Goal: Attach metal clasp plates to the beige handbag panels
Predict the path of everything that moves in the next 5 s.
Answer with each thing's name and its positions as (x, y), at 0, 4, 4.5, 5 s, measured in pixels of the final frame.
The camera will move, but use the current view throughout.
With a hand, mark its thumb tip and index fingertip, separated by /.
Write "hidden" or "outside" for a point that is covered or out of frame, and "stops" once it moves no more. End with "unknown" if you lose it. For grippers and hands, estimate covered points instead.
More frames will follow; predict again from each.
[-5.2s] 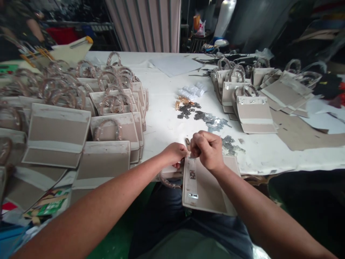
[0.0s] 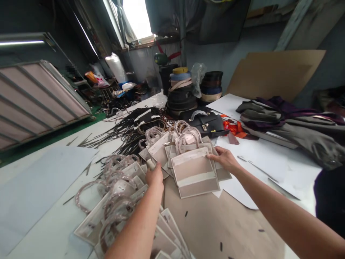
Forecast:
beige handbag panel with handle: (195, 171) outside stops
right hand: (207, 155)/(210, 154) outside outside/(288, 256) unknown

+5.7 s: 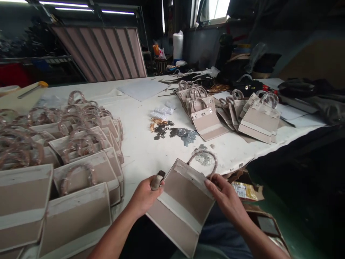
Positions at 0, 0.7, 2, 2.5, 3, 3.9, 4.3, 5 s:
beige handbag panel with handle: (182, 204) (163, 221) (167, 235) (168, 230) (164, 232) (163, 235) (160, 219) (165, 213)
hand tool with wrapped handle: (157, 181) (125, 193) (163, 182) (160, 189) (164, 183) (189, 194) (186, 180) (183, 170)
left hand: (164, 188)/(163, 186) (143, 200)/(136, 197) (160, 196)/(161, 190) (161, 199)/(161, 193) (162, 198)/(163, 192) (161, 198)/(164, 186) (184, 250)/(185, 211) (184, 245)/(182, 200)
right hand: (208, 182)/(206, 186) (205, 218)/(198, 210) (202, 243)/(212, 257) (161, 186)/(165, 186) (160, 187)/(161, 178) (187, 208)/(193, 206) (184, 193)/(186, 192) (181, 181)/(181, 177)

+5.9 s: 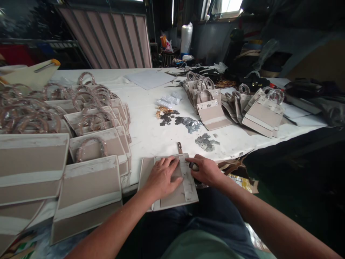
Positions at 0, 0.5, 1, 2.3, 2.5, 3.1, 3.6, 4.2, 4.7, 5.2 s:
hand tool with wrapped handle: (194, 166) (193, 168) (190, 170) (194, 127) (195, 127) (197, 125) (196, 122) (195, 123) (184, 153) (185, 155)
small metal clasp plate: hidden hidden hidden hidden hidden hidden hidden (191, 127) (180, 160) (179, 158)
left hand: (181, 178)/(179, 160) (179, 176)/(180, 158) (177, 175)/(180, 158) (177, 178)/(177, 159) (177, 178)/(177, 159) (176, 179)/(177, 160) (176, 180)/(176, 160) (179, 179)/(177, 160) (181, 178)/(178, 159) (177, 168)/(178, 158)
right hand: (194, 170)/(186, 159) (194, 171)/(186, 158) (192, 173)/(183, 159) (193, 130)/(193, 128) (194, 131)/(194, 128) (195, 129)/(195, 128) (194, 125)/(194, 124) (192, 128)/(191, 128) (183, 160)/(181, 160) (184, 159)/(182, 159)

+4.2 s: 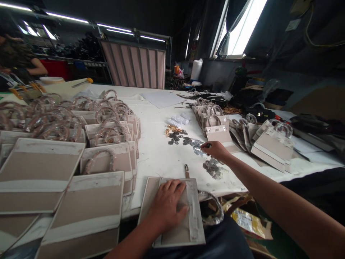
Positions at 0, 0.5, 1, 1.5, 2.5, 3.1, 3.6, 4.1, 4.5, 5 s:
beige handbag panel with handle: (171, 212) (172, 209) (174, 207) (173, 212) (174, 215) (174, 214) (175, 216) (175, 216) (178, 210) (178, 208)
hand tool with wrapped handle: (206, 145) (193, 176) (194, 178) (195, 179) (197, 169) (199, 167) (198, 170) (203, 172) (199, 169) (211, 201)
small metal clasp plate: (201, 149) (188, 183) (188, 181) (189, 181) (190, 183) stops
left hand: (186, 206)/(186, 183) (188, 206)/(186, 183) (186, 192)/(186, 181) (187, 185)/(180, 184) (190, 184)/(181, 180) (187, 184)/(181, 182) (189, 185)/(181, 184) (187, 183)/(180, 184) (198, 235)/(194, 199) (194, 237)/(198, 207)
right hand: (203, 150)/(201, 149) (192, 184)/(189, 184) (193, 183)/(191, 182) (193, 184)/(193, 183) (190, 163)/(194, 177) (191, 161)/(195, 174) (190, 166)/(194, 178) (194, 166)/(197, 180) (191, 166)/(192, 178) (204, 199)/(203, 199)

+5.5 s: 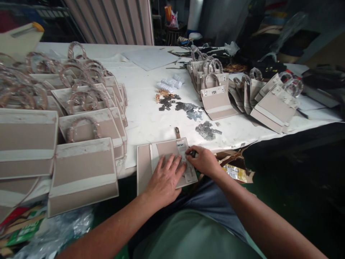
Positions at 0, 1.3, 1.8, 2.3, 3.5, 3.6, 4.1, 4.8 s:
hand tool with wrapped handle: (192, 153) (205, 130) (209, 133) (194, 156) (192, 155) (191, 155) (191, 154) (196, 149)
small metal clasp plate: hidden hidden (203, 136) (184, 158) (184, 160) stops
right hand: (189, 157)/(187, 155) (202, 134)/(202, 133) (207, 137)/(206, 136) (186, 162)/(184, 157) (188, 159)/(185, 158) (188, 159)/(185, 157) (188, 158)/(186, 157) (208, 131)/(205, 142)

